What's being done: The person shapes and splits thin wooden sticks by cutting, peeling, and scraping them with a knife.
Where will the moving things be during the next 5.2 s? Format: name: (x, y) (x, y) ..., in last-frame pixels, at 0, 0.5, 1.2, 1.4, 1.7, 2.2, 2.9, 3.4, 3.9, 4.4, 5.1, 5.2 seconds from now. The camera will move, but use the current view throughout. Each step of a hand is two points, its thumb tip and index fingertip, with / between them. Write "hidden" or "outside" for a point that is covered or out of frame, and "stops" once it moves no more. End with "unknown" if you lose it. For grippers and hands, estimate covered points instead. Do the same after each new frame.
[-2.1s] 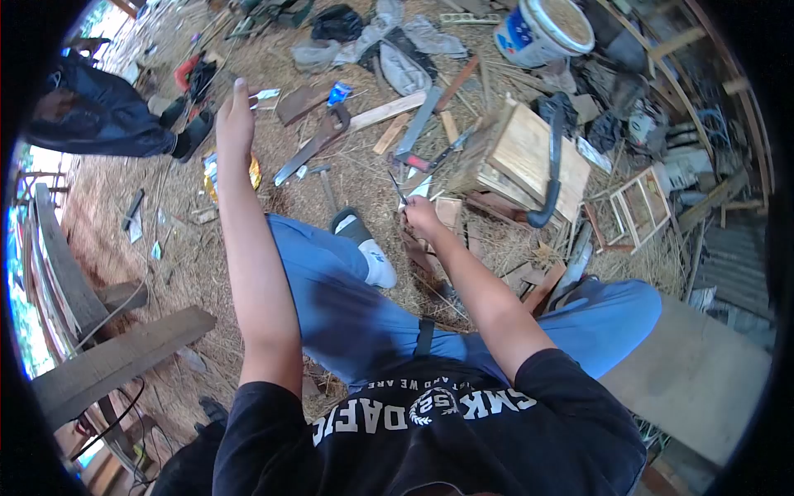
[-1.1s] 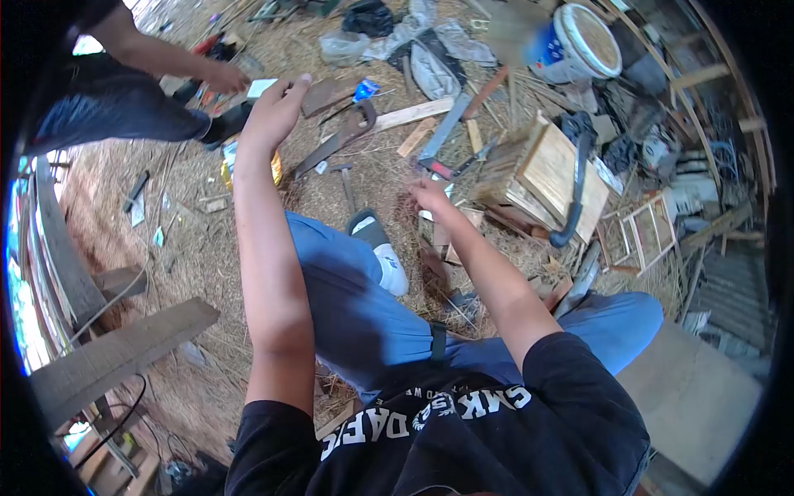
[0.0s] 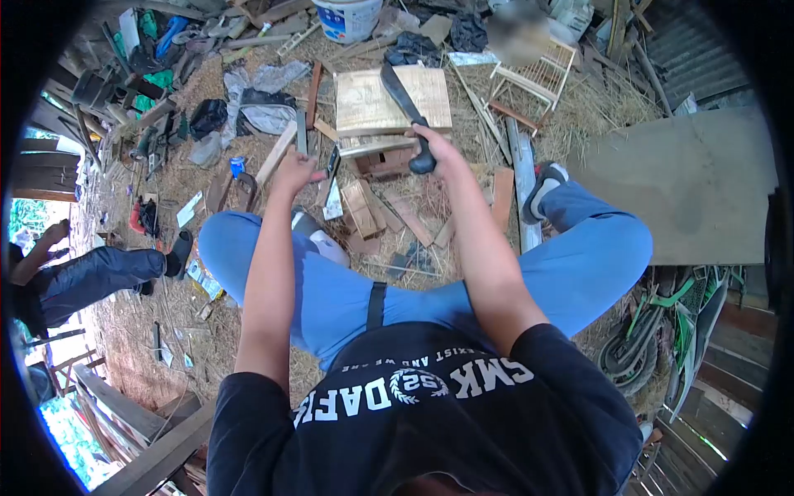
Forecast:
black-handled machete: (411, 112) (521, 106) (489, 175) (477, 185) (466, 179) (439, 177) (429, 173) (438, 174) (484, 147) (514, 161) (512, 170) (510, 170)
short wooden block: (362, 208) (362, 208) (362, 208) (362, 208) (362, 208) (362, 208) (395, 188) (404, 189) stops
pale brown wooden slat: (447, 229) (447, 229) (447, 229) (447, 229) (447, 229) (447, 229) (447, 229) (447, 229) (447, 229) (466, 204) (510, 188) (510, 188)
left hand: (314, 159)/(306, 163) (365, 189)/(362, 184) (391, 230)/(391, 214) (396, 229)/(393, 221) (397, 234)/(398, 229) (339, 190)/(337, 192) (396, 183)/(397, 177) (382, 207)/(379, 205) (416, 200)/(414, 196) (458, 237)/(451, 229) (441, 216)/(439, 194) (426, 204)/(416, 179)
right hand: (412, 125)/(412, 137) (518, 111)/(517, 125) (487, 177)/(497, 182) (474, 192)/(479, 202) (465, 188)/(472, 192) (439, 181)/(453, 182) (430, 168)/(444, 172) (440, 168)/(453, 174) (487, 143)/(497, 151) (518, 161)/(522, 168) (514, 173)/(522, 176) (512, 173)/(520, 176)

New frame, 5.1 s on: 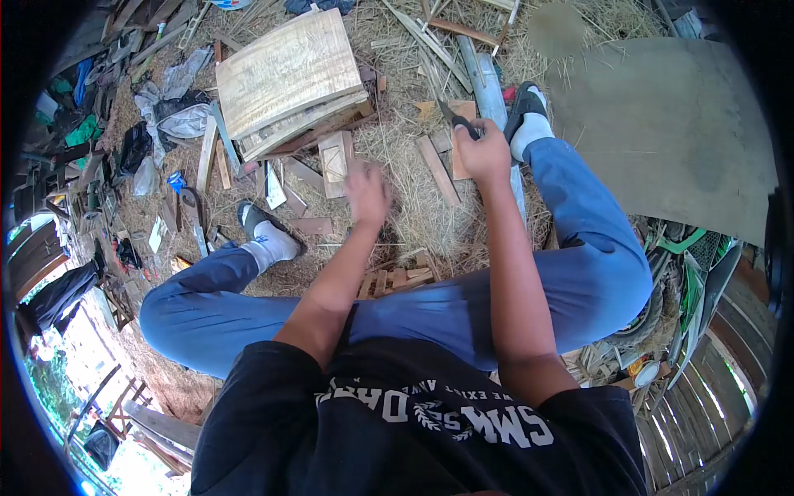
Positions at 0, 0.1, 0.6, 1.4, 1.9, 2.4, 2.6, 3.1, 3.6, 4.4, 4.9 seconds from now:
black-handled machete: (458, 122) (455, 122) (450, 123) (436, 129) (435, 132) (435, 132) (437, 128) (418, 130) (413, 133) (404, 132) (394, 129)
short wooden block: (336, 164) (336, 164) (425, 154) stops
reddish wooden slat: (356, 196) (356, 196) (356, 196) (316, 188) (311, 197) (372, 144) stops
dark brown wooden slat: (305, 175) (305, 175) (305, 175) (305, 175) (293, 182) (332, 156) stops
left hand: (384, 185)/(375, 161) (363, 177)/(340, 154) (412, 180)/(397, 172) (342, 222)/(332, 205) (317, 206)/(306, 192) (355, 175)/(353, 156) (348, 181)/(343, 168) (324, 203)/(316, 186) (312, 184)/(299, 178) (288, 181)/(283, 172) (286, 171)/(286, 172)
right hand: (460, 127)/(475, 126) (457, 129)/(472, 126) (452, 130)/(468, 126) (428, 136)/(447, 130) (427, 139)/(445, 131) (429, 139)/(445, 130) (432, 136)/(446, 125) (418, 142)/(434, 130) (414, 146)/(430, 132) (410, 145)/(422, 132) (399, 142)/(413, 129)

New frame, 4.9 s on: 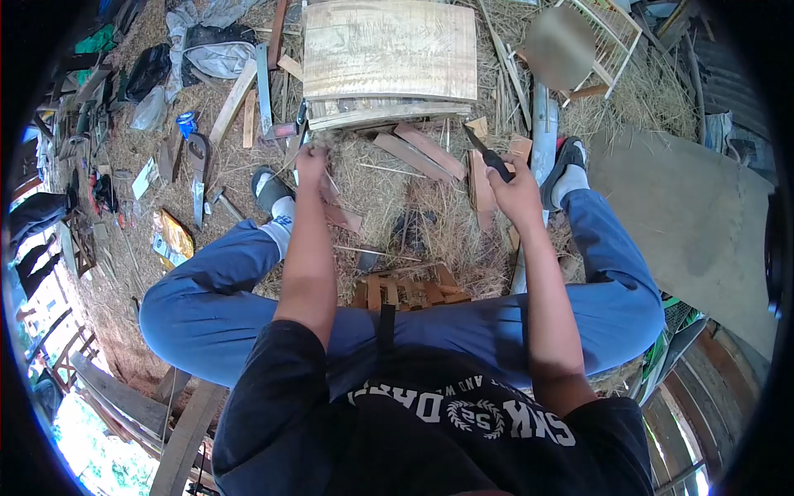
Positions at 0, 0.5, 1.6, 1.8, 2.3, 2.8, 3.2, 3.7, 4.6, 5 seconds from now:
black-handled machete: (488, 155) (531, 158) (571, 166) (569, 162) (570, 169) (574, 178) (565, 175) (538, 135) (492, 65) (501, 60)
wide pointed bamboo strip: (510, 72) (510, 72) (510, 72) (505, 82) (509, 96) (533, 77) (417, 39) (358, 49) (375, 64) (375, 64)
left hand: (323, 148)/(321, 148) (330, 142)/(313, 146) (518, 93)/(530, 88) (516, 97)/(522, 93) (516, 104)/(519, 103) (550, 79)/(553, 70) (398, 7)/(397, 7) (308, 35)/(317, 42) outside (401, 3)/(406, 2)
right hand: (492, 171)/(502, 161) (536, 172)/(544, 165) (574, 176)/(571, 176) (570, 174)/(568, 175) (577, 181)/(570, 182) (582, 185)/(574, 184) (566, 178)/(565, 168) (540, 153)/(543, 134) (505, 60)/(497, 70) (521, 60)/(509, 65)

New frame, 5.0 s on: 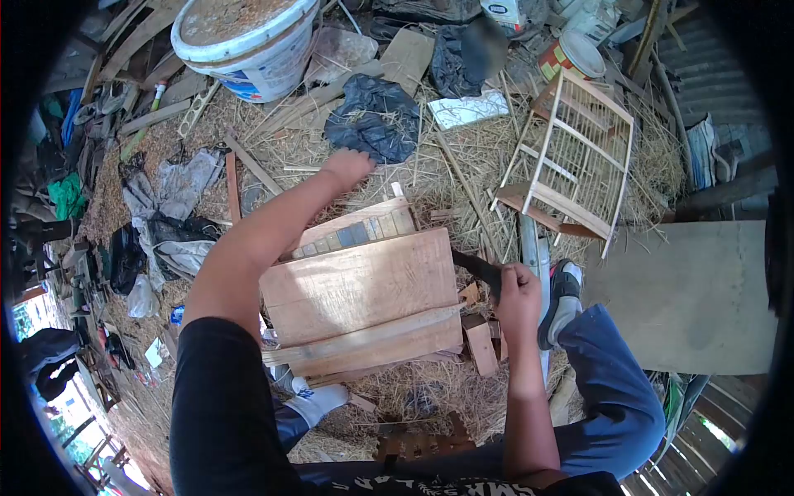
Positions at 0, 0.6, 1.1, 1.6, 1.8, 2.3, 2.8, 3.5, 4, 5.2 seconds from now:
black-handled machete: (484, 270) (472, 306) (461, 357) (382, 320) (394, 319) (490, 406) outside outside outside outside
wide pointed bamboo strip: (362, 337) (362, 337) (362, 337) (362, 337) (385, 345) (468, 419) stops
narrow bamboo stick: (329, 170) (168, 177) (240, 420) (216, 388) (220, 375) (304, 391) (316, 421) (315, 436) (311, 429) (285, 405)
left hand: (358, 171)/(364, 167) (41, 266)/(46, 207) outside/(159, 467) (164, 460)/(154, 432) (169, 443)/(166, 425) (292, 444)/(270, 431) (306, 481)/(294, 466) (313, 492)/(299, 489) (304, 482)/(283, 490) (306, 459)/(284, 468)
right hand: (506, 267)/(494, 273) (468, 306)/(471, 295) (403, 390)/(406, 369) (356, 368)/(359, 345) (377, 367)/(390, 351) (489, 422)/(493, 403) outside outside outside outside

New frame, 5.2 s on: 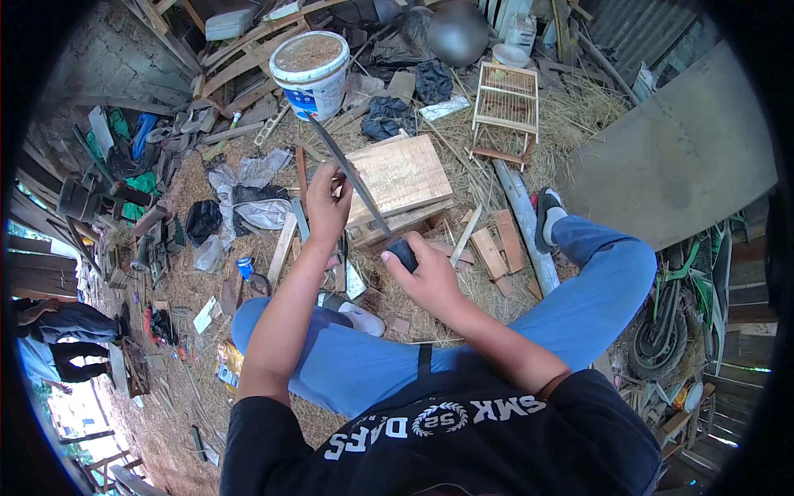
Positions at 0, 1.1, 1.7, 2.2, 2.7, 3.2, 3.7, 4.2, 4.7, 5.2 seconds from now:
black-handled machete: (365, 198) (367, 198) (368, 197) (372, 198) (376, 199) (390, 202) (390, 195) (394, 185) (382, 191) (379, 192)
narrow bamboo stick: (344, 184) (345, 183) (347, 186) (350, 185) (353, 183) (373, 184) (373, 182) (377, 179) (374, 187) (370, 187)
left hand: (354, 178)/(344, 164) (351, 181)/(348, 166) (355, 181)/(346, 166) (353, 181)/(350, 168) (356, 182)/(353, 168) (332, 163)/(331, 151) (436, 83)/(433, 74) (466, 65)/(466, 49) (460, 70)/(471, 47) (440, 46)/(456, 15)
right hand: (386, 256)/(404, 253) (389, 256)/(407, 255) (387, 256)/(406, 256) (388, 253)/(408, 255) (393, 254)/(408, 252) (403, 246)/(416, 253) (401, 244)/(416, 253) (407, 238)/(422, 250) (402, 243)/(415, 254) (398, 245)/(412, 252)

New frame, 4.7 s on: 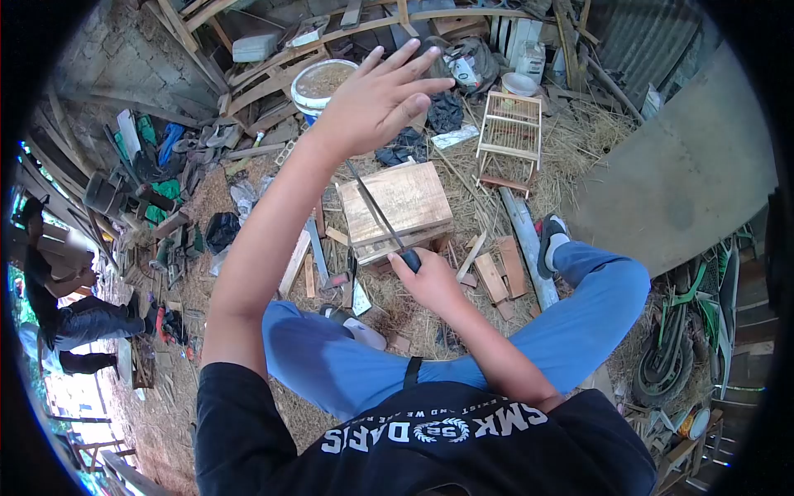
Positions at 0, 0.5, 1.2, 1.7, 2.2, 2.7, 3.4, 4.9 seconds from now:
left hand: (430, 104)/(447, 82) (404, 87)/(429, 55) (389, 119)/(415, 103) (393, 123)/(420, 104) (380, 99)/(403, 93) (369, 214)/(367, 199) (372, 197)/(369, 199) (371, 205)/(377, 193)

